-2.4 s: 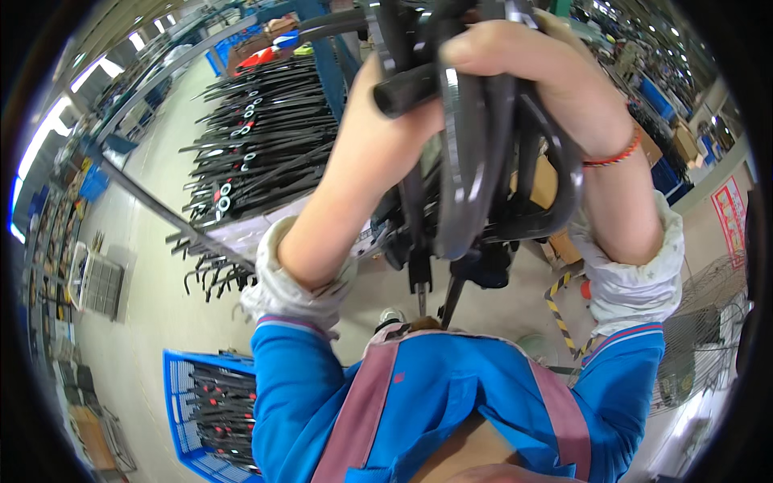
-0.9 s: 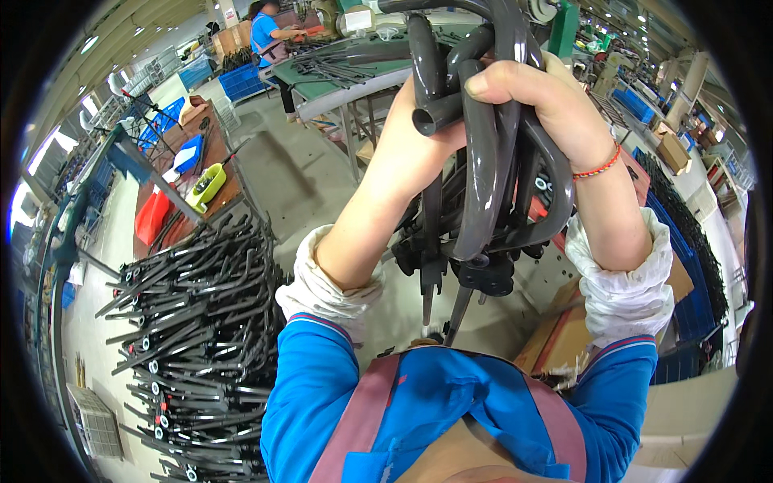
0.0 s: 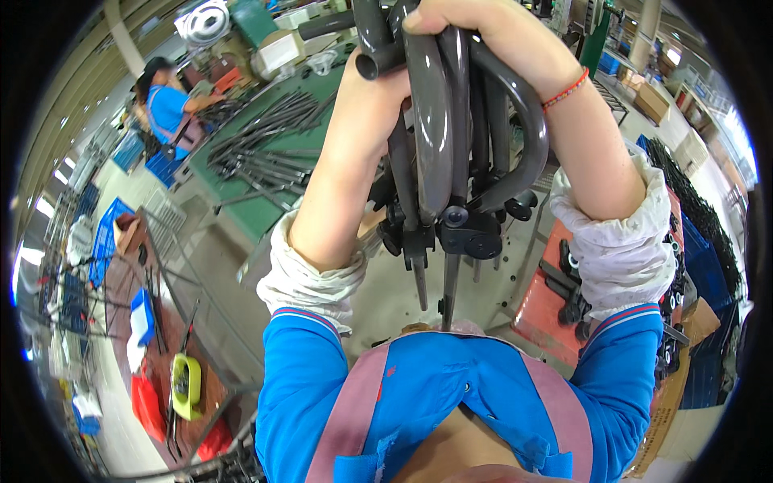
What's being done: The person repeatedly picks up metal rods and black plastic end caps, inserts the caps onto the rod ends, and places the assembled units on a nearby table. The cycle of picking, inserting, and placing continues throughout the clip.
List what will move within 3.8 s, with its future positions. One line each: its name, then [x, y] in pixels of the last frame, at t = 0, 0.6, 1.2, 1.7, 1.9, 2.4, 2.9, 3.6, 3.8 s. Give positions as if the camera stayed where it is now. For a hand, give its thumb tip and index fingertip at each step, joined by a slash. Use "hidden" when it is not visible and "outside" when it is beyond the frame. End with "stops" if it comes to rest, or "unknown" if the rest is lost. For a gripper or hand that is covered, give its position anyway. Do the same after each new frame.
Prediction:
bundle of bent dark metal tubes: [453, 157] [409, 30] [382, 34] [392, 69] [390, 88] [395, 81] stops
left hand: [433, 61]/[432, 49] outside [353, 14]/[363, 12] [360, 55]/[364, 54] [353, 74]/[357, 77] [349, 86]/[342, 91] [289, 159]/[279, 155] [318, 157]/[315, 161] [319, 161]/[313, 163]
right hand: [416, 25]/[406, 35] outside [343, 11]/[347, 15] [350, 47]/[354, 51] [361, 52]/[369, 54] [395, 58]/[404, 53] [412, 69]/[418, 68] [422, 133]/[427, 133] [466, 159]/[471, 164]

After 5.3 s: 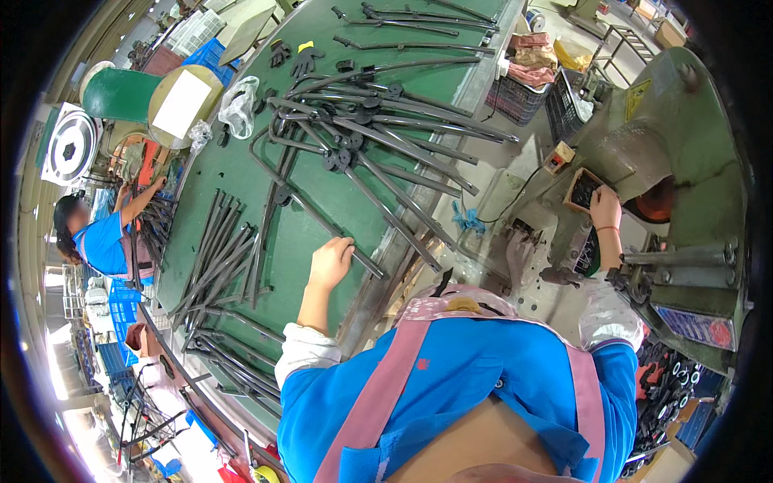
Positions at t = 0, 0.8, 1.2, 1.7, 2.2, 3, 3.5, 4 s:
hooked dark tube with round bracket: [308, 208] [317, 184] [376, 213] [404, 260] [430, 293] [437, 307] [423, 288] [415, 274]
black plastic hinge joint with white ring: hidden hidden hidden hidden hidden [650, 385] [556, 360] [578, 354]
left hand: [351, 249]/[351, 243] [327, 189]/[342, 166] [435, 241]/[469, 212] [471, 308]/[468, 292] [485, 330]/[496, 324] [499, 345]/[511, 334] [506, 326]/[520, 308] [492, 310]/[504, 291]
right hand: [594, 189]/[598, 196] [602, 261]/[602, 254] [582, 277]/[582, 274] [569, 272]/[576, 268] [635, 353]/[635, 349] [655, 382]/[657, 385] [551, 370]/[556, 354] [582, 356]/[584, 334]

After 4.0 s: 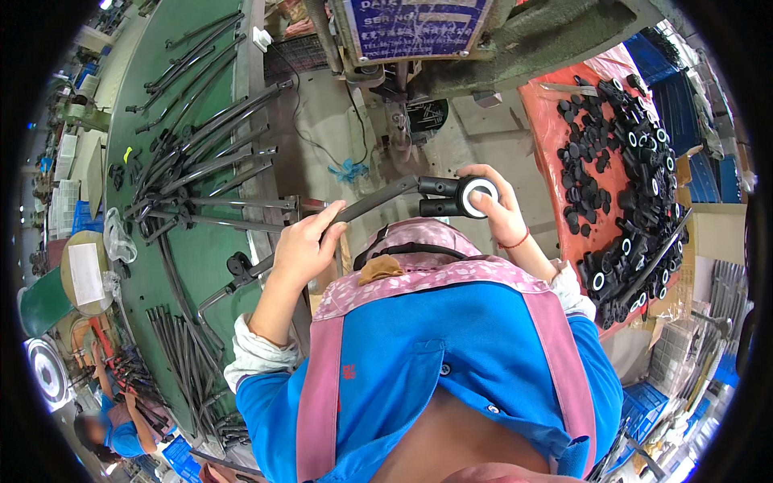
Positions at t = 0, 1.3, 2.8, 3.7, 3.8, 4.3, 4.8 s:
hooked dark tube with round bracket: [287, 251] [269, 180] [262, 175] [283, 263] [284, 262] [278, 256] [277, 250]
black plastic hinge joint with white ring: [469, 197] [433, 129] [475, 122] [409, 166] [409, 166] [410, 178] [417, 185]
left hand: [344, 227]/[342, 203] [344, 152]/[339, 146] [320, 167]/[320, 141] [331, 242]/[324, 224] stops
right hand: [472, 195]/[460, 174] [444, 106]/[429, 96] [483, 97]/[483, 79] [384, 63]/[391, 59] [388, 60]/[392, 57] [412, 84]/[414, 80] [412, 120]/[412, 112]

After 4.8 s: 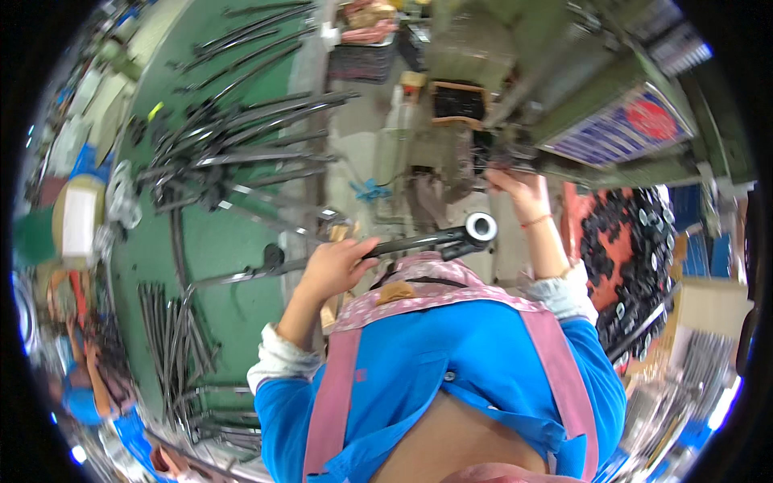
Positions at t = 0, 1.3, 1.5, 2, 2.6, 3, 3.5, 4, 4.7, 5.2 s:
hooked dark tube with round bracket: [320, 260] [308, 249] [299, 250] [303, 247] [298, 246] [297, 247] [299, 251] [293, 251] [310, 246] [343, 153]
black plastic hinge joint with white ring: [473, 232] [458, 220] [450, 217] [449, 218] [441, 218] [444, 218] [446, 231] [438, 232] [485, 218] [524, 181]
bent dark tube with small end fitting: hidden [265, 343] [292, 310] [320, 296] [318, 294] [321, 296] [324, 303] [322, 295] [334, 268] [359, 189]
left hand: [374, 263]/[376, 242] [273, 341]/[266, 332] [305, 311]/[297, 295] [338, 300]/[340, 276] [335, 296]/[334, 274] [335, 298]/[339, 273] [356, 300]/[344, 292] [364, 292]/[345, 275] [342, 270]/[347, 255] [386, 199]/[380, 185]
right hand: [491, 174]/[491, 166] [463, 214]/[452, 204] [453, 207]/[444, 202] [447, 208]/[438, 203] [436, 209]/[430, 203] [441, 212]/[432, 206] [444, 223]/[435, 219] [435, 228]/[424, 217] [488, 217]/[471, 197] [535, 161]/[525, 156]

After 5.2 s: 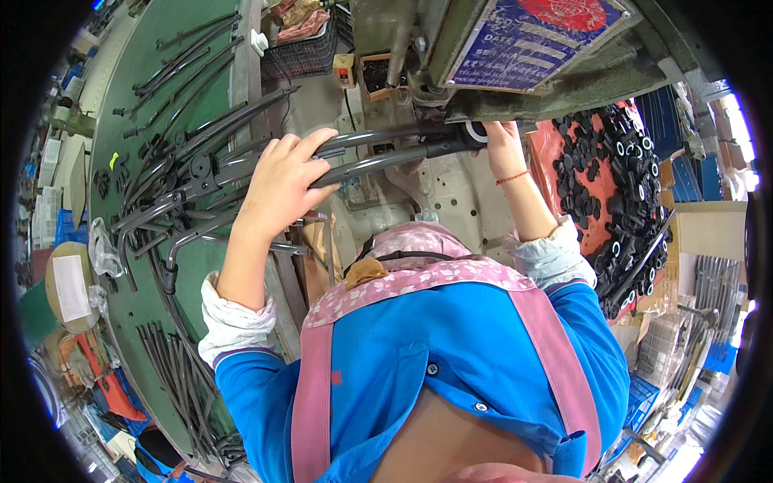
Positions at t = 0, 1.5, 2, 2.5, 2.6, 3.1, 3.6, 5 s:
hooked dark tube with round bracket: [272, 157] [278, 168] [271, 193] [322, 259] [326, 263] [335, 265] [336, 253] [435, 216]
black plastic hinge joint with white ring: [471, 133] [449, 128] [482, 133] [487, 213] [485, 208] [489, 199] [500, 199] [587, 207]
bent dark tube with small end fitting: [296, 187] [284, 197] [290, 222] [342, 280] [346, 284] [357, 284] [356, 274] [446, 237]
left hand: [325, 190]/[314, 178] [280, 194]/[278, 161] [282, 224]/[278, 185] [342, 283]/[335, 246] [346, 287]/[339, 249] [352, 282]/[348, 251] [350, 277]/[349, 240] [365, 234]/[357, 210]
right hand: [477, 108]/[465, 107] [460, 85]/[455, 78] [494, 107]/[485, 99] [396, 75]/[398, 70] [394, 77]/[396, 72] [396, 70]/[396, 64] [433, 131]/[432, 131] [509, 229]/[514, 197]

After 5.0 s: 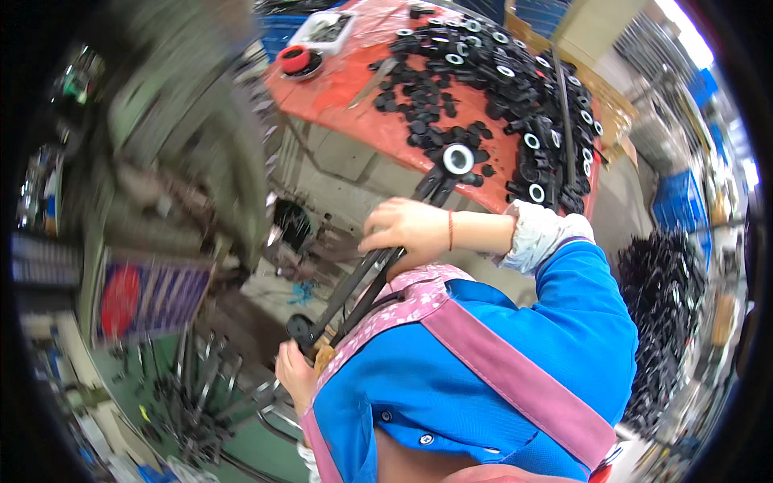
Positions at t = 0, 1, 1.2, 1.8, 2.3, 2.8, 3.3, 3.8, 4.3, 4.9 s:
hooked dark tube with round bracket: [338, 302] [370, 234] [366, 248] [347, 279] [336, 300] [341, 296] [341, 286] [301, 262] [299, 262] [311, 257]
black plastic hinge joint with white ring: [454, 163] [444, 129] [460, 124] hidden hidden hidden hidden hidden hidden hidden
bent dark tube with small end fitting: [360, 308] [394, 233] [395, 244] [372, 283] [360, 305] [367, 302] [366, 298] [331, 291] [327, 290] [335, 293]
flat curved dark metal bar: [568, 133] [570, 113] [547, 89] [319, 201] [277, 269] [304, 266] [312, 250] [262, 237] [246, 242] [258, 237]
left hand: [314, 348]/[293, 338] [340, 296]/[325, 285] [357, 292]/[328, 276] [328, 327]/[313, 307] [321, 347]/[304, 327] [329, 333]/[303, 314] [307, 296]/[301, 293] [255, 277]/[259, 278] [257, 264]/[263, 274] [270, 263]/[271, 276]
right hand: [397, 260]/[374, 237] [567, 94]/[561, 86] [511, 64]/[496, 45] [343, 248]/[331, 218] [328, 274]/[321, 243] [346, 281]/[343, 250] [345, 273]/[342, 243] [297, 254]/[275, 237] [299, 252]/[275, 238] [300, 250]/[283, 235]

